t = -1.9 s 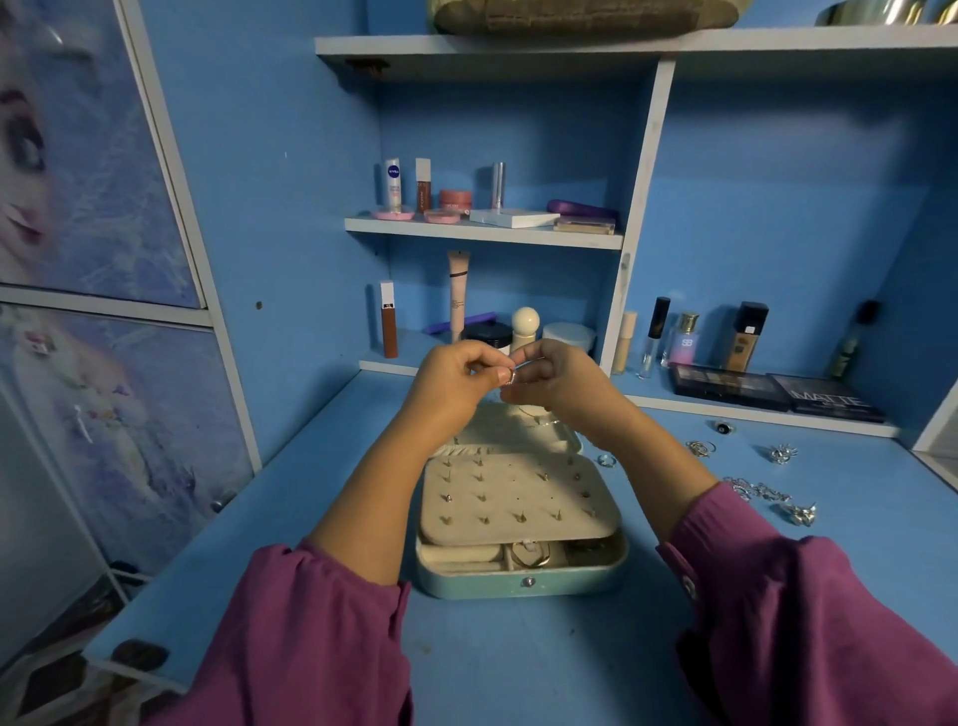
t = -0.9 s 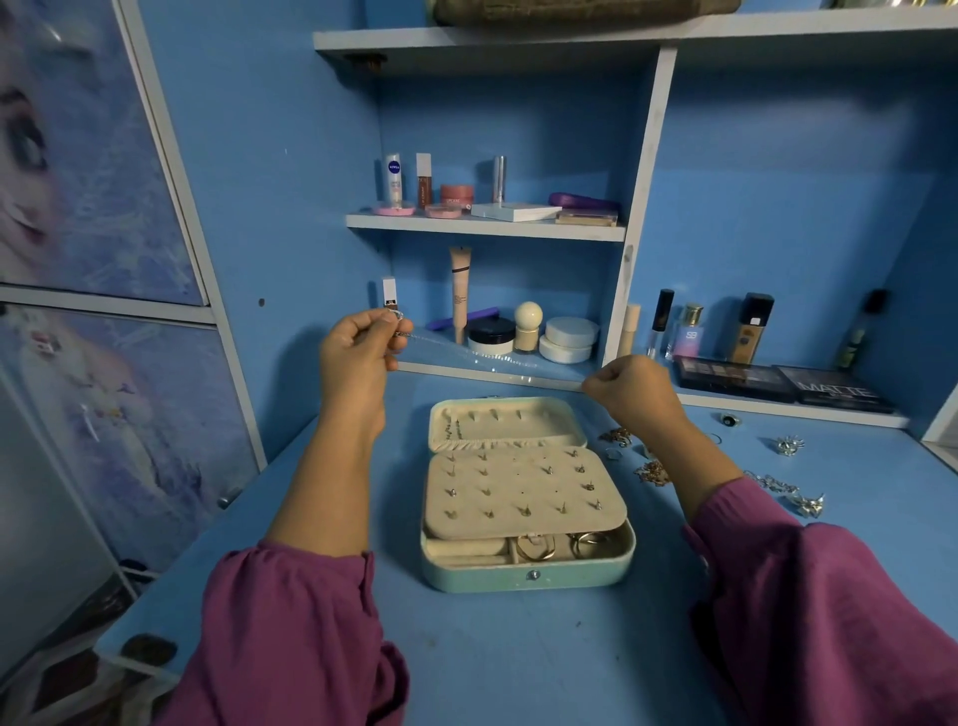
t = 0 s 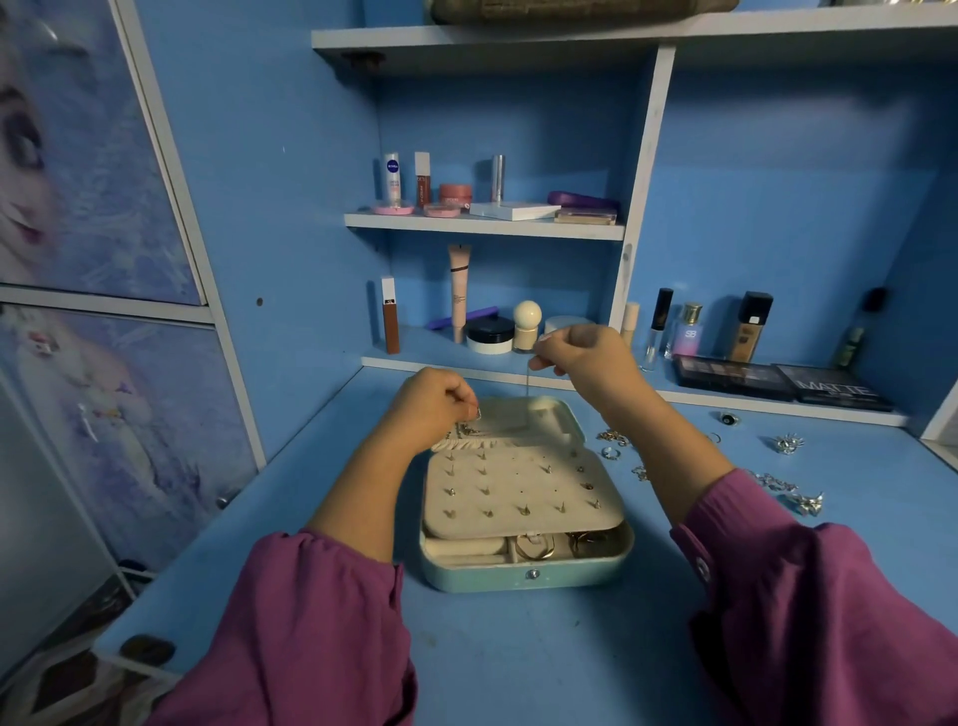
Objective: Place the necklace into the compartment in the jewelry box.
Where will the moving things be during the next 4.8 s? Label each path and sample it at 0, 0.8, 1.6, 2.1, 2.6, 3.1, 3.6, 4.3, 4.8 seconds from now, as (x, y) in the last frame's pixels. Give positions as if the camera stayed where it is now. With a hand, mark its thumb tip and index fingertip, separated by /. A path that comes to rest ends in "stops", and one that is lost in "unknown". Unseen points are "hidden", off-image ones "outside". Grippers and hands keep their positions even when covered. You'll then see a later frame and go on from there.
thin silver necklace: (516, 415) (505, 410) (479, 412) (479, 415) (481, 426) hidden hidden (489, 422) (485, 420)
left hand: (472, 411)/(479, 410) (475, 425)/(469, 436) (464, 399)/(462, 405) (452, 390)/(465, 399) (460, 417)/(466, 437) (490, 398)/(470, 439) (495, 388)/(472, 440) (480, 418)/(473, 424) (462, 387)/(464, 407)
right hand: (540, 338)/(534, 354) (517, 347)/(510, 364) (489, 399)/(498, 403) (497, 400)/(491, 402) (490, 413)/(486, 432) (491, 407)/(501, 438) (489, 412)/(499, 438) (505, 405)/(496, 415) (499, 412)/(494, 415)

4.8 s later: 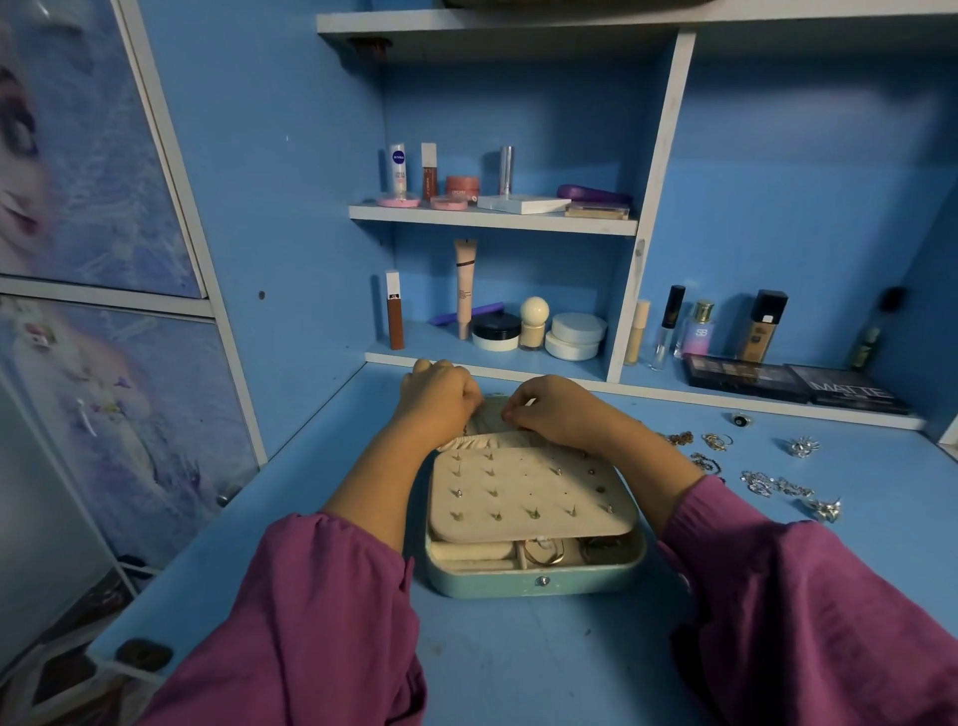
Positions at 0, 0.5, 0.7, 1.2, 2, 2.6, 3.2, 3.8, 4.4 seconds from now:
thin silver necklace: (491, 419) (475, 424) (477, 425) (479, 424) (479, 425) hidden hidden hidden (505, 433)
left hand: (468, 385)/(469, 406) (480, 369)/(468, 401) (490, 370)/(466, 415) (483, 375)/(456, 425) (483, 377)/(462, 421) (494, 380)/(479, 435) (506, 388)/(476, 441) (510, 414)/(499, 425) (503, 389)/(502, 392)
right hand: (506, 410)/(501, 414) (488, 408)/(473, 406) (480, 406)/(473, 411) (489, 411)/(489, 428) (493, 412)/(497, 434) (494, 421)/(506, 439) (486, 415)/(508, 439) (521, 435)/(518, 433) (638, 410)/(631, 411)

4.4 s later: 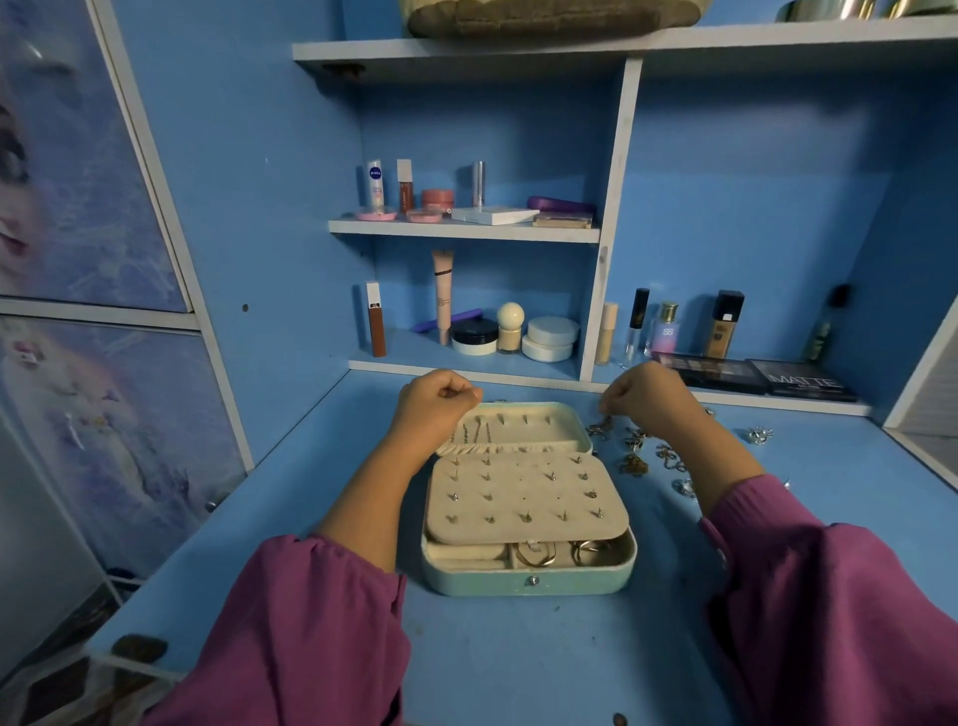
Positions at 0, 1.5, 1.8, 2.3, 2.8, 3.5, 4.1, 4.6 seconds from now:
gold link chain: (600, 428) (573, 385) (525, 385) (524, 385) (531, 382) (516, 417) (514, 434) (510, 431)
left hand: (479, 390)/(478, 394) (504, 382)/(510, 379) (521, 381)/(527, 357) (507, 360)/(515, 365) (499, 370)/(500, 375) (505, 372)/(510, 374) (509, 380)/(515, 376) (484, 392)/(504, 397)
right hand: (607, 406)/(601, 408) (581, 356)/(578, 366) (536, 348)/(533, 341) (514, 372)/(520, 373) (544, 333)/(543, 342) (540, 407)/(553, 419) (533, 373)/(533, 384) (525, 402)/(522, 401)

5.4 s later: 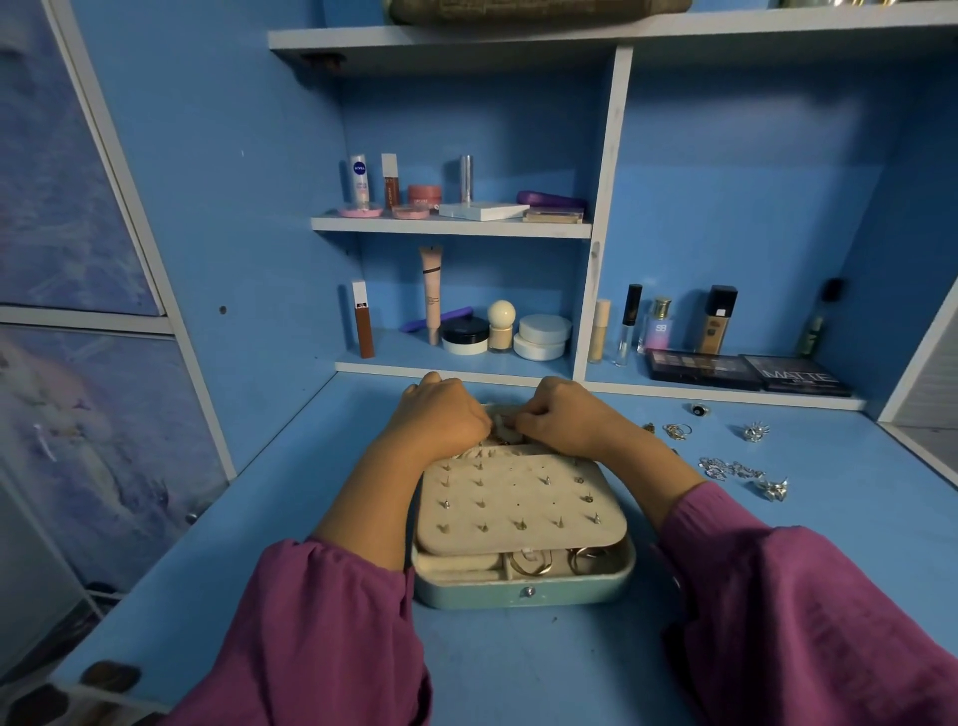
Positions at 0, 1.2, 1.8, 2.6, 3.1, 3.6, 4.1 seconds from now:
dark gold chain: (648, 428) (648, 428) (648, 428) (636, 399) (628, 379) (532, 390) (520, 415)
left hand: (481, 415)/(468, 427) (507, 391)/(490, 443) (507, 391)/(494, 448) (508, 383)/(515, 402) (507, 375)/(517, 388) (521, 380)/(526, 356) (509, 393)/(516, 391)
right hand: (510, 414)/(532, 447) (519, 405)/(508, 443) (525, 409)/(514, 440) (628, 428)/(631, 436) (655, 331)/(641, 352) (541, 348)/(538, 362) (517, 367)/(514, 378)

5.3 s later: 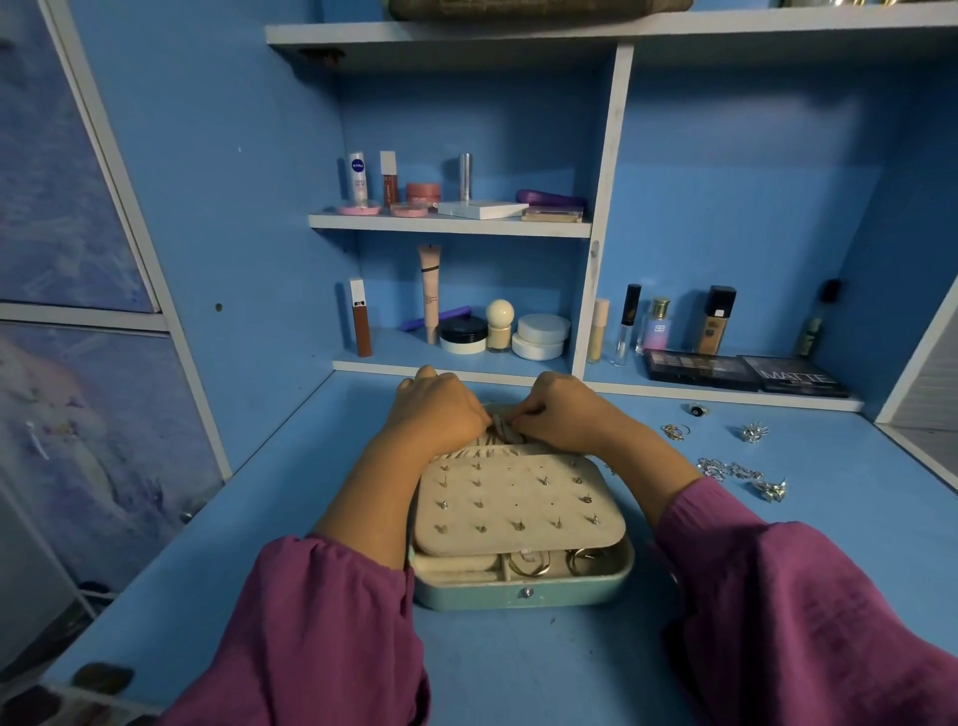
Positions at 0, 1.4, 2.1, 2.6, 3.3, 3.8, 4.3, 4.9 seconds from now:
fine gold necklace: (626, 466) (626, 466) (626, 466) (626, 466) (626, 466) (619, 462) (610, 431) (604, 421)
left hand: (485, 404)/(477, 412) (505, 378)/(495, 432) (507, 391)/(493, 446) (506, 437)/(496, 446) (535, 399)/(539, 405) (545, 416)/(551, 424) (576, 417)/(581, 401) (606, 366)/(607, 369)
right hand: (512, 415)/(511, 434) (525, 391)/(513, 431) (520, 399)/(514, 442) (526, 437)/(523, 438) (631, 444)/(629, 441) (624, 459)/(625, 469) (618, 372)/(612, 391) (609, 379)/(599, 356)

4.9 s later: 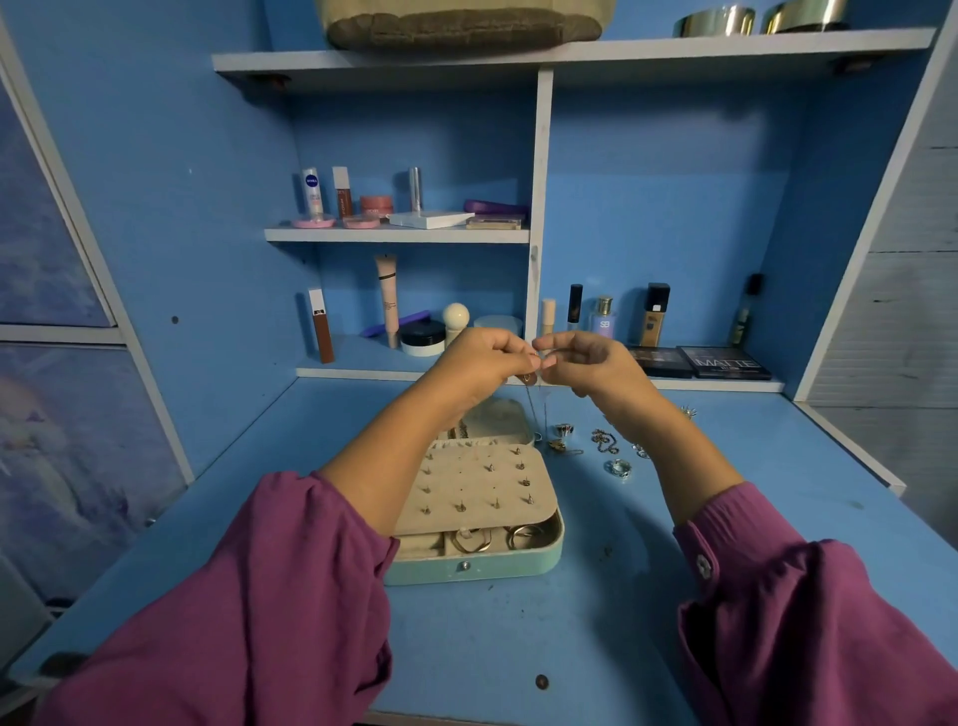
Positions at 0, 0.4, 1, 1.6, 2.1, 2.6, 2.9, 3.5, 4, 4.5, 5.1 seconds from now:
fine gold necklace: (539, 409) (522, 371) (487, 347) (484, 372) (495, 363) (480, 379) (484, 382) (483, 396) (482, 395) (482, 417) (478, 424)
left hand: (539, 359)/(539, 362) (518, 298)/(520, 306) (435, 271)/(444, 272) (482, 309)/(488, 310) (483, 291)/(489, 291) (474, 322)/(479, 323) (482, 336)/(487, 334) (485, 362)/(489, 360) (478, 397)/(479, 386) (469, 405)/(480, 403) (468, 413)/(482, 422)
right hand: (543, 371)/(534, 351) (531, 399)/(529, 398) (526, 389)/(527, 385) (495, 415)/(485, 416) (485, 413)/(480, 412) (487, 417)/(486, 424) (477, 425)/(490, 435) (491, 426)/(484, 411) (490, 392)/(494, 393) (489, 406)/(486, 407) (485, 417)/(495, 428)

